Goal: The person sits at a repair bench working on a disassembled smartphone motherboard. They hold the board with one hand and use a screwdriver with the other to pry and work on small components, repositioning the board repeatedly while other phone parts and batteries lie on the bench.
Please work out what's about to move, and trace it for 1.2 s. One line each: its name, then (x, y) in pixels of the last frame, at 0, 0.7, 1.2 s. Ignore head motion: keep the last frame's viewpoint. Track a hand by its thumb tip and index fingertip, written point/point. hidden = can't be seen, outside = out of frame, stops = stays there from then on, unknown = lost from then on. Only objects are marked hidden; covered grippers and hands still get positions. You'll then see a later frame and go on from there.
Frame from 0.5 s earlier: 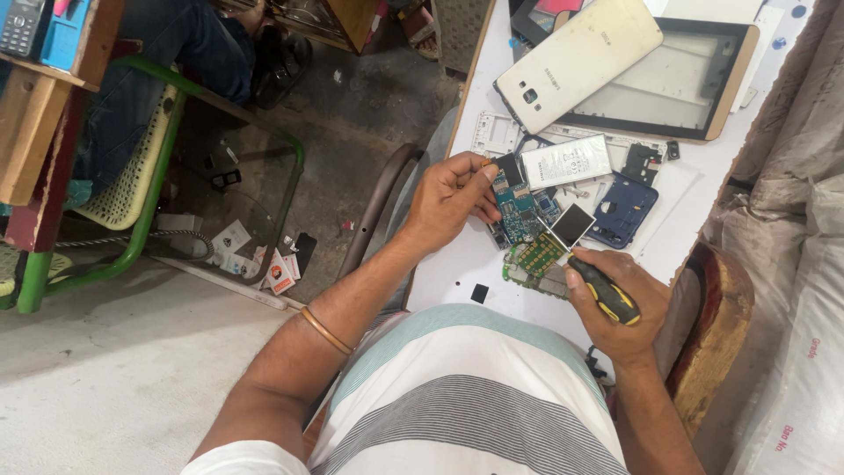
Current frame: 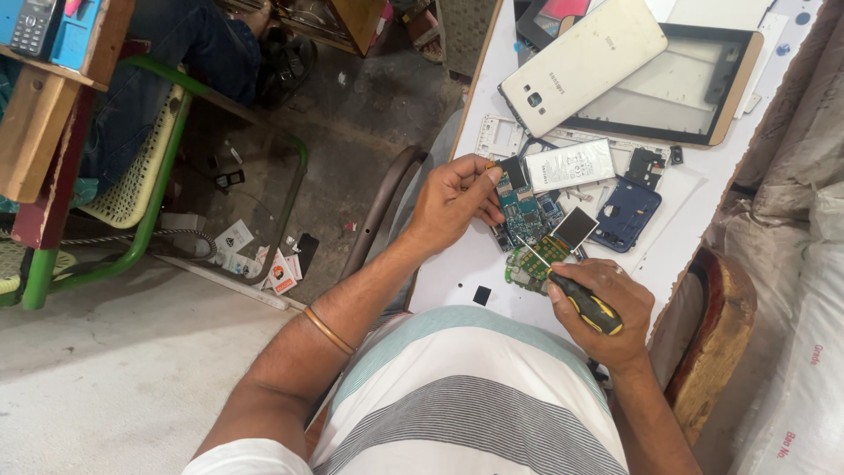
black and yellow screwdriver: (575, 293) (583, 289) (611, 286)
right hand: (555, 288)/(560, 265) (563, 284)/(570, 262) (587, 274)/(597, 258)

